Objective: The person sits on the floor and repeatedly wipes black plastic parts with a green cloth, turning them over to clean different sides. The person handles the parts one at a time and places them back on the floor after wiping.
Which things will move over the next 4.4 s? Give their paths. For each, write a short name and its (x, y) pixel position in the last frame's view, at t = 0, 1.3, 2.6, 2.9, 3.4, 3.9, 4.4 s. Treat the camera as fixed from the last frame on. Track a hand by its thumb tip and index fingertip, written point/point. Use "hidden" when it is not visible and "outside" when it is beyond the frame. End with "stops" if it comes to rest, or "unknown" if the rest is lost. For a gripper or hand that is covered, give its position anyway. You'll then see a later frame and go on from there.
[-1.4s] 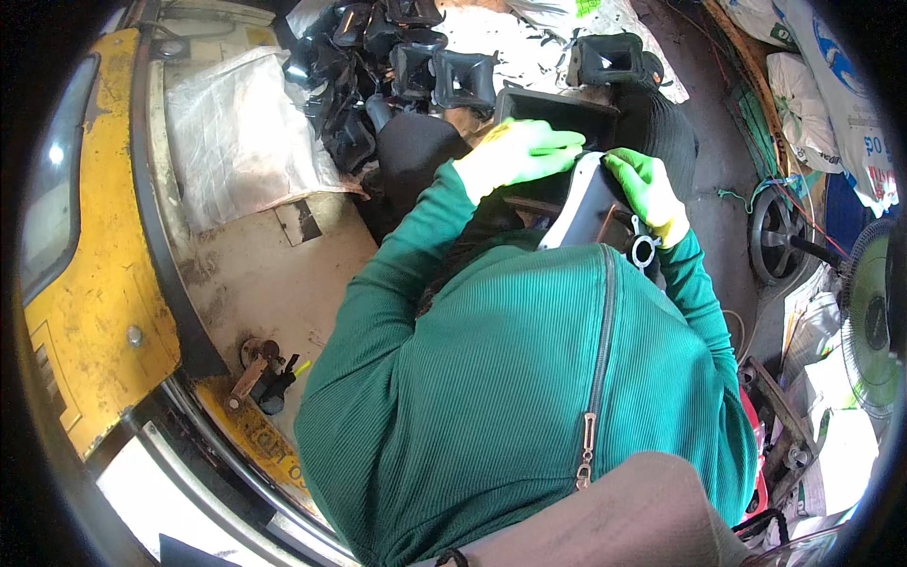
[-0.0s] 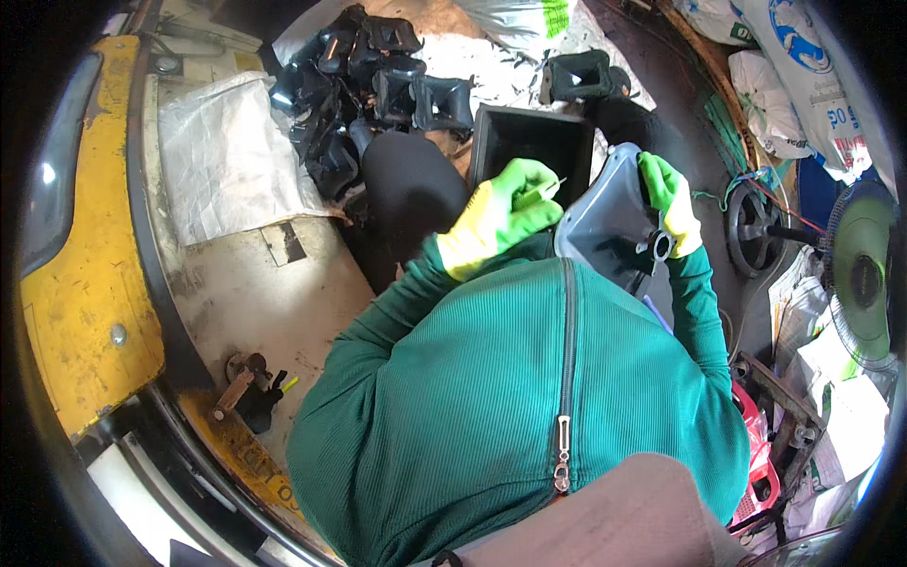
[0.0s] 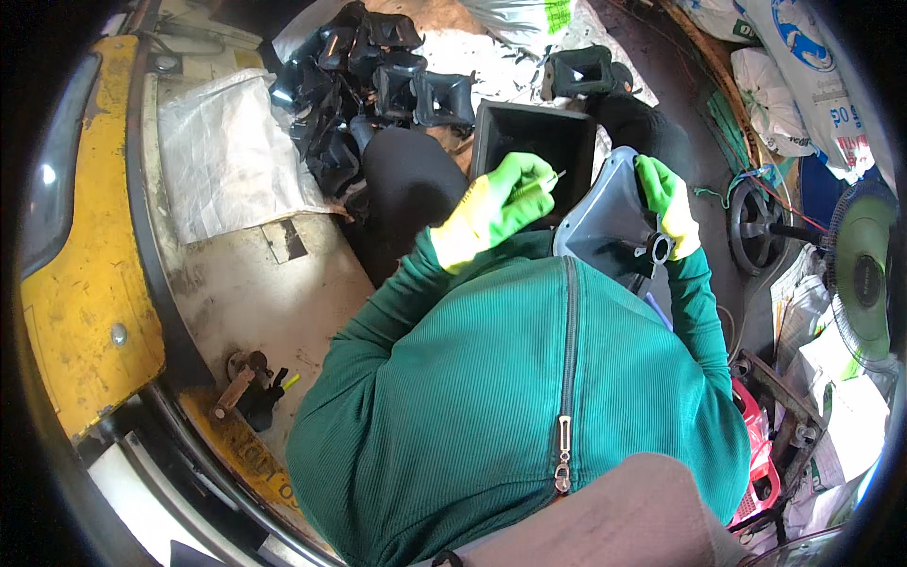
black plastic horn-shaped part: (616, 231) (591, 153) (567, 156) (566, 162) (565, 183) (560, 209) (578, 179)
green utility knife: (536, 186) (481, 111) hidden hidden hidden hidden hidden
left hand: (549, 200)/(549, 179) (524, 139)/(495, 138) (527, 188)/(530, 156) (519, 185)/(526, 156) (504, 189)/(525, 169) (507, 204)/(521, 229) (492, 74)/(514, 84)
right hand: (638, 164)/(628, 169) (570, 189)/(560, 181) (537, 227)/(532, 204) (534, 233)/(530, 206) (552, 235)/(548, 204) (577, 225)/(573, 193) (604, 172)/(599, 132)

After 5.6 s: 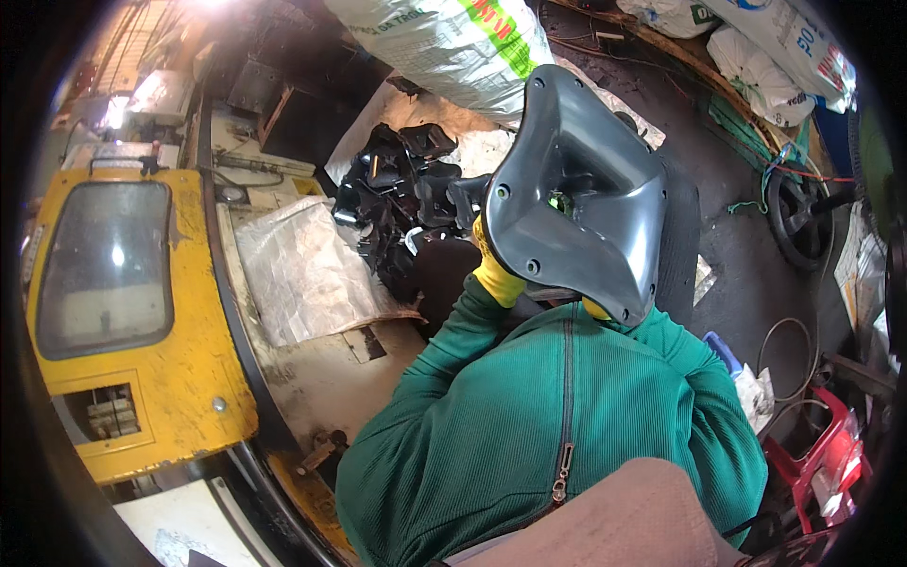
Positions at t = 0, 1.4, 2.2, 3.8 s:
black plastic horn-shaped part: (574, 196) (581, 270) hidden hidden
left hand: (530, 210)/(529, 185) (522, 284)/(553, 306) unknown
right hand: (557, 270)/(563, 217) (594, 272)/(593, 210) (614, 175)/(615, 154) (627, 161)/(625, 148)

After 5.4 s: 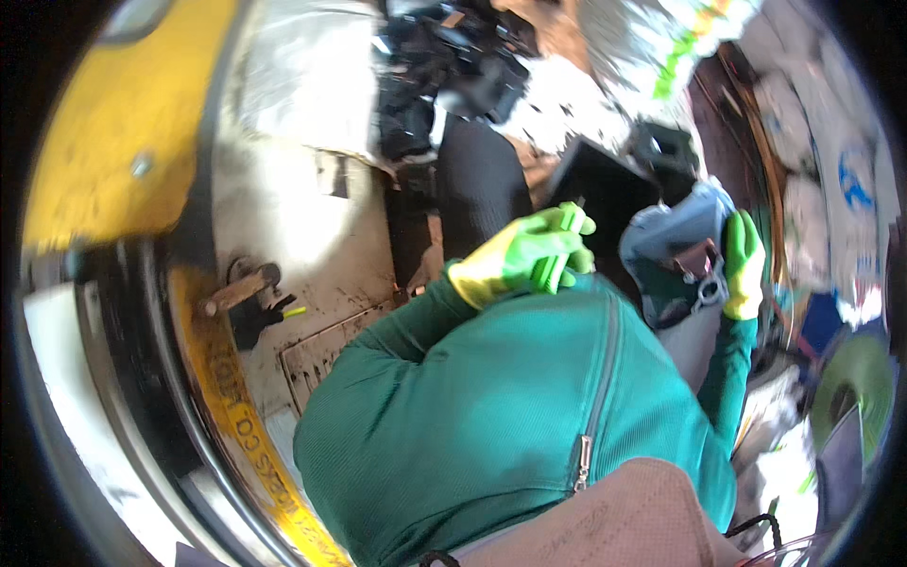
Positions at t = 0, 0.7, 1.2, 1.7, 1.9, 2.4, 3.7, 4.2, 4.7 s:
black plastic horn-shaped part: (677, 258) (643, 281) (636, 275) (638, 273) (638, 271) (633, 270) (631, 266) (658, 217) (652, 280)
green utility knife: (564, 238) (587, 252) (587, 243) (600, 230) (603, 227) (638, 171) (608, 192) (619, 197) (632, 203)
left hand: (573, 229)/(588, 222) (586, 271)/(609, 244) (585, 258)/(612, 239) (601, 237)/(618, 234) (603, 232)/(621, 230) (638, 190)/(651, 170) (616, 203)/(625, 190) (639, 174)/(641, 153) (641, 218)/(651, 202)
right hand: (726, 232)/(733, 214) (686, 241)/(677, 234) (673, 236)/(664, 231) (675, 241)/(666, 230) (676, 234)/(664, 233) (667, 229)/(657, 234) (654, 224)/(646, 236) (749, 199)/(748, 180) (684, 234)/(675, 235)

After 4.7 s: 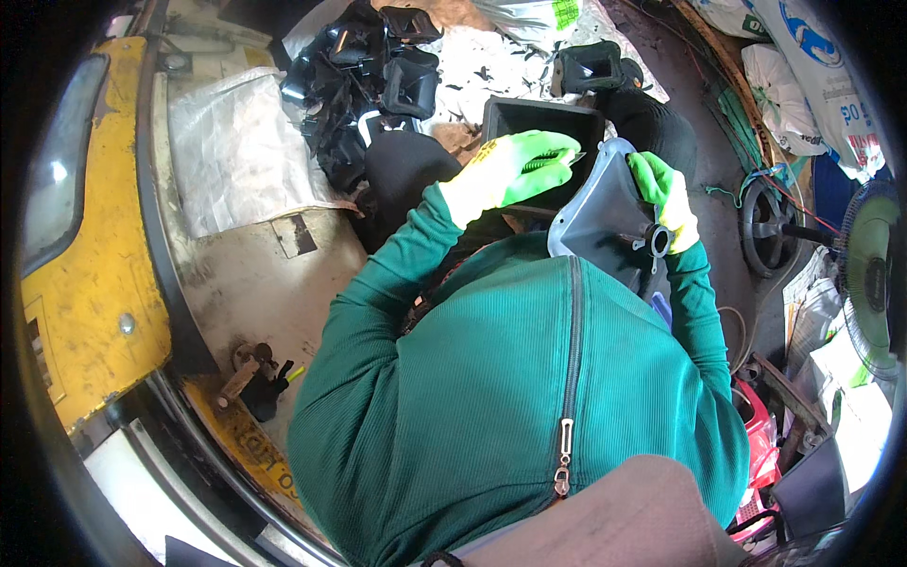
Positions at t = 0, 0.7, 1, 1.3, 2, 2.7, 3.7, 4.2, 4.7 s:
black plastic horn-shaped part: (616, 224) (594, 220) (565, 129) hidden hidden hidden hidden hidden hidden
white woven sack with green stripe: (531, 17) (531, 17) (531, 17) (531, 17) (531, 17) outside outside outside outside
left hand: (564, 172)/(573, 148) (546, 176)/(548, 183) (499, 114)/(489, 90) unknown
right hand: (630, 164)/(623, 168) (587, 164)/(592, 172) (678, 115)/(679, 97) (635, 136)/(642, 120) unknown

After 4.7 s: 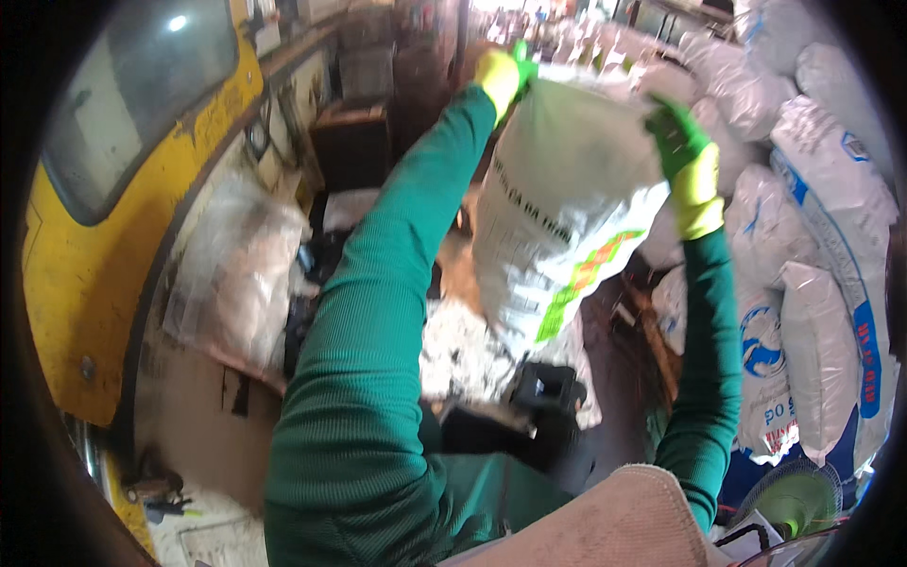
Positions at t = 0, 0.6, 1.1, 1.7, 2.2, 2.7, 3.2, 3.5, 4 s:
black plastic horn-shaped part: hidden (400, 338) (418, 319) (450, 335) stops
green utility knife: hidden hidden (352, 338) (300, 445) (253, 546) (167, 518) (178, 523) stops
white woven sack with green stripe: (564, 213) (549, 260) stops
black rectangular bin: (489, 432) (489, 432) (489, 432) (489, 432) (484, 450) (489, 443) (494, 443) (475, 461) (449, 468)
left hand: (535, 66)/(526, 72) (381, 325)/(374, 319) (376, 328)/(372, 327) (321, 389)/(324, 387) (292, 505)/(285, 489) (190, 478)/(193, 471) (253, 548)/(245, 553) outside outside
right hand: (648, 128)/(645, 99) (586, 469)/(603, 451) (583, 468)/(601, 453) (578, 457)/(596, 442) (497, 414)/(499, 401) (518, 402)/(519, 388) (508, 397)/(510, 384) (494, 409)/(494, 393) (467, 419)/(471, 404)

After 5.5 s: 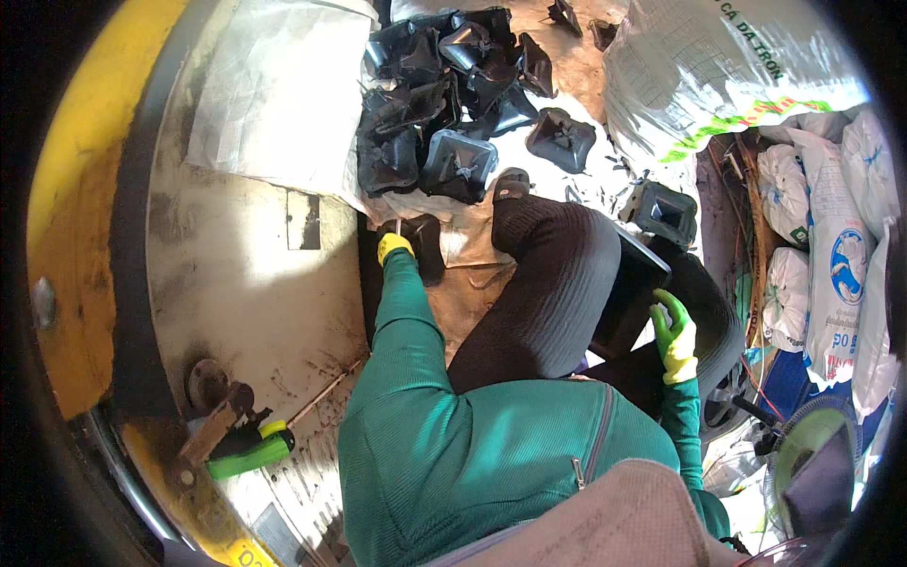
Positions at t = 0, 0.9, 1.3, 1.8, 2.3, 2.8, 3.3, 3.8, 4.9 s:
black plastic horn-shaped part: (417, 248) (674, 281) (672, 311) (666, 310) (639, 307) (630, 302) hidden hidden (621, 306)
L-shaped metal rod: (398, 227) (618, 339) (603, 351) (628, 320) (646, 347) (662, 339) (669, 321) (673, 276) (721, 311)
left hand: (397, 238)/(394, 241) (653, 314)/(654, 309) (581, 359)/(585, 353) (610, 334)/(609, 317) (617, 348)/(628, 327) (624, 344)/(645, 324) (630, 333)/(629, 318) (662, 293)/(653, 275) (734, 319)/(712, 333)
right hand: (654, 310)/(659, 294) (664, 315)/(674, 299) (660, 351)/(671, 345) (657, 341)/(667, 336) (637, 332)/(652, 316) (638, 327)/(645, 314) unknown

